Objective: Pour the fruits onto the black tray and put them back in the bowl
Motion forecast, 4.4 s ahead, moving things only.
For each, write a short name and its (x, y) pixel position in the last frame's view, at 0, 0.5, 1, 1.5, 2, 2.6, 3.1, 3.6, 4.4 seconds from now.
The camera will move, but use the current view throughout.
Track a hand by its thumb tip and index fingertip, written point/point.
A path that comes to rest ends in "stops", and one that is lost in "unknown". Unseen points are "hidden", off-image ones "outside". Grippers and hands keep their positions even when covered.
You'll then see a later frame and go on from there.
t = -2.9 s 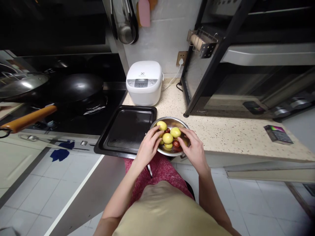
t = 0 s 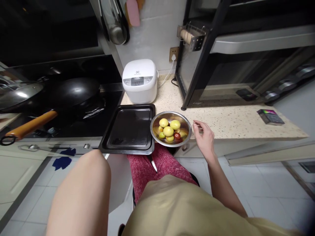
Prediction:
stainless steel bowl: (171, 128) (171, 129) (169, 125) (143, 119) (133, 120) (132, 117) (137, 113) (142, 106) (171, 129)
small yellow jujube: hidden hidden hidden hidden hidden hidden (144, 125) (148, 131) (148, 132)
dark red jujube: (177, 136) (177, 136) (176, 130) (154, 122) (147, 119) (148, 117) (151, 117) (146, 115) (146, 115)
right hand: (195, 125)/(193, 122) (182, 131)/(182, 132) (183, 126)/(182, 128) (157, 114)/(155, 118) (145, 111)/(145, 111) (140, 105)/(142, 105) (145, 101)/(146, 101) (151, 95)/(152, 94) (184, 127)/(184, 127)

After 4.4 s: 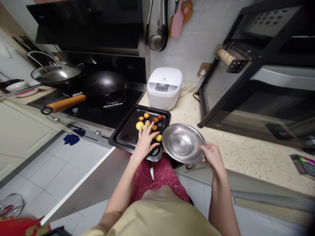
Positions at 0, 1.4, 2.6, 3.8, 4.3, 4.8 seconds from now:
small yellow jujube: (158, 138) (186, 140) (184, 144) stops
small green jujube: hidden (153, 136) (154, 136) (185, 152) stops
left hand: (158, 143)/(159, 133) (176, 158)/(175, 152) (154, 139)/(159, 136) (172, 150)/(176, 146) (170, 146)/(174, 138) (153, 132)/(159, 127)
right hand: (197, 145)/(197, 145) (185, 143)/(184, 138) (189, 144)/(186, 139) (185, 155)/(183, 150) (186, 153)/(184, 149) (186, 149)/(184, 147)

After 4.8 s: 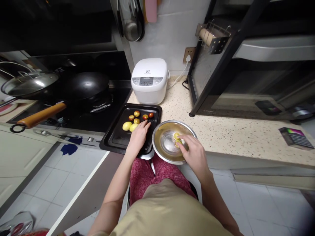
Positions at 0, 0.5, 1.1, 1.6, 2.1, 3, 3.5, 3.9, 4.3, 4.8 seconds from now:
brown mottled jujube: (146, 125) (147, 124) (170, 134) stops
brown and yellow jujube: (145, 117) (145, 117) (145, 117) (145, 117) (146, 116) (166, 137) stops
left hand: (145, 129)/(150, 123) (148, 127)/(151, 124) (169, 137)/(172, 135) (162, 126)/(164, 122) (144, 122)/(147, 116) (164, 141)/(166, 136) (165, 142)/(166, 138) (157, 123)/(158, 118) (149, 119)/(153, 116) (151, 119)/(153, 118)
right hand: (178, 141)/(177, 139) (184, 141)/(181, 141) (187, 144)/(183, 144) (185, 146)/(183, 147) (186, 147)/(183, 148) (186, 147)/(183, 148) (186, 147)/(184, 148) stops

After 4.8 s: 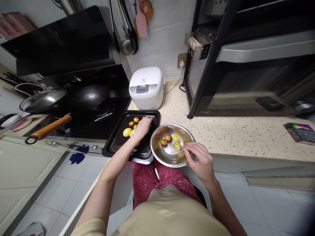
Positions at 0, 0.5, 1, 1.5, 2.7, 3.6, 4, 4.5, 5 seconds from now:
dark red jujube: (150, 120) (162, 138) (168, 150) (170, 150) (164, 150) stops
yellow-green speckled jujube: (135, 127) (135, 127) (135, 127) (135, 127) (135, 128) (153, 132) (168, 147) (173, 151) (172, 151)
left hand: (150, 124)/(152, 123) (168, 143)/(168, 136) (174, 157)/(170, 148) (160, 146)/(162, 143) (141, 132)/(142, 129) (154, 136)/(155, 130) (169, 154)/(172, 145) (165, 153)/(168, 148) (165, 153)/(168, 148)
right hand: (185, 149)/(182, 150) (178, 149)/(174, 146) (173, 155)/(166, 146) (171, 153)/(167, 148) (171, 148)/(168, 147) (174, 148)/(170, 147) (168, 151)/(167, 144) (173, 154)/(170, 149) (173, 155)/(168, 149)

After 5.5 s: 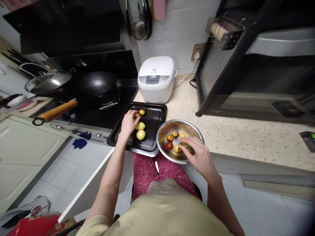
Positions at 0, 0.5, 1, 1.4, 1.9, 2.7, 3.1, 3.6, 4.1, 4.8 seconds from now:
red and yellow jujube: (137, 115) (137, 114) (170, 139) (177, 146) (186, 146) (186, 149) stops
orange-yellow jujube: (142, 112) (142, 112) (142, 112) (142, 112) (142, 112) (142, 112) (142, 112) (143, 112) (151, 114) (176, 145)
left hand: (140, 117)/(140, 113) (138, 118)/(138, 114) (172, 143)/(176, 136) (177, 152)/(181, 142) (172, 149)/(174, 143) (173, 148)/(175, 141) (162, 136)/(164, 129) (144, 116)/(146, 113) (153, 116)/(155, 112) (180, 152)/(179, 139)
right hand: (182, 145)/(178, 143) (190, 145)/(185, 145) (184, 145)/(181, 144) (176, 149)/(176, 143) (184, 148)/(184, 144) (185, 149)/(182, 148) (186, 146)/(185, 145) (191, 146)/(188, 146) (191, 146)/(187, 146) (178, 149)/(174, 141)

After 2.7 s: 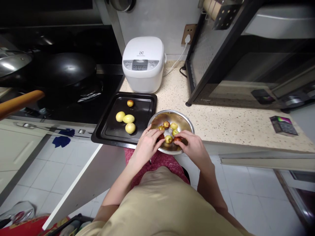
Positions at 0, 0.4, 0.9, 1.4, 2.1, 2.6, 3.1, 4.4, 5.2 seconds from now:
orange-yellow jujube: (130, 103) (130, 103) (131, 103) (140, 105) (168, 137) (170, 132) stops
large yellow fruit: (130, 128) (130, 128) (130, 128) (130, 128) (130, 128) (130, 128) (130, 128) (131, 128) (161, 131)
left hand: (165, 140)/(167, 132) (153, 128)/(154, 121) (132, 108)/(135, 104) (142, 107)/(145, 103) (172, 143)/(170, 130) (162, 153)/(166, 136) (162, 153)/(166, 137) (131, 132)/(133, 124) (161, 136)/(164, 128)
right hand: (176, 140)/(173, 138) (178, 137)/(176, 136) (183, 137)/(179, 137) (182, 137)/(178, 137) (170, 140)/(165, 133) (171, 136)/(167, 129) (172, 134)/(168, 132) (177, 141)/(174, 143) (175, 140)/(173, 143)

